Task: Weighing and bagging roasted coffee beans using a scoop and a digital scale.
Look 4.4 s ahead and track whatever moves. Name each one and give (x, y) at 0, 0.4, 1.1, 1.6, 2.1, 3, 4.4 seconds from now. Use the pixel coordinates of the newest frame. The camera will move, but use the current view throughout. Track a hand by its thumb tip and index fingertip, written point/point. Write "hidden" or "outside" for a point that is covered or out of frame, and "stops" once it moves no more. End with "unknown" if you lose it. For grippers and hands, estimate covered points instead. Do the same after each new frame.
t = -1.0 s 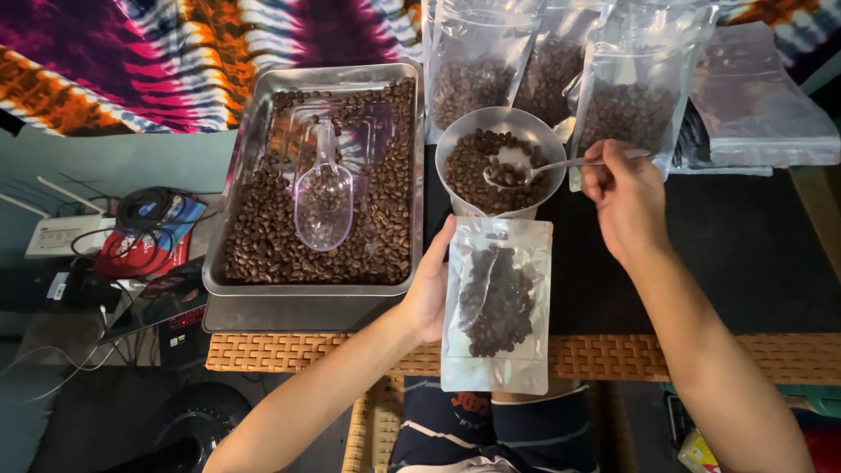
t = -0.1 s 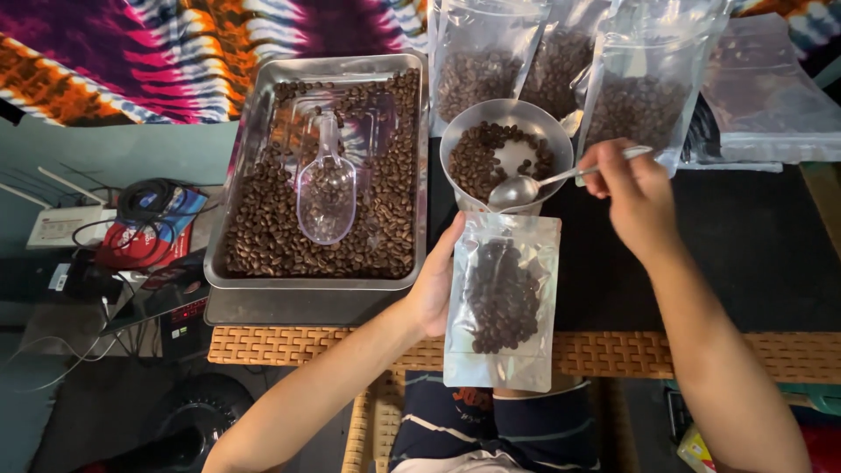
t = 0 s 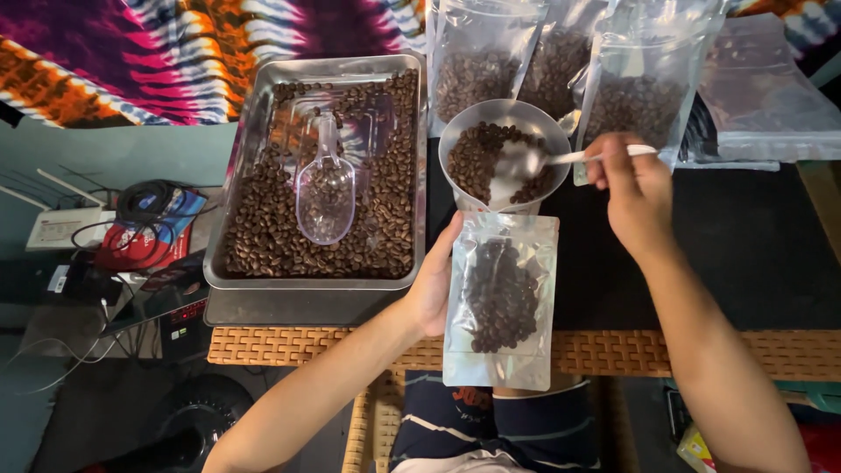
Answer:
metal spoon: (568, 158) (556, 164) (566, 178) (557, 160) (547, 161) stops
clear silver pouch of coffee beans: (501, 301) (502, 300) (502, 301) (502, 299) (501, 287) (685, 197) (674, 140)
left hand: (463, 214)/(520, 241) (462, 212)/(521, 240) (460, 210)/(520, 237) (464, 213)/(519, 235) (475, 215)/(517, 231) (632, 260)/(618, 213) (616, 268)/(615, 209)
right hand: (609, 138)/(586, 159) (586, 144)/(569, 158) (607, 145)/(593, 163) (615, 137)/(588, 153) (638, 169)/(630, 179) (739, 209)/(723, 202) (705, 192)/(755, 151)

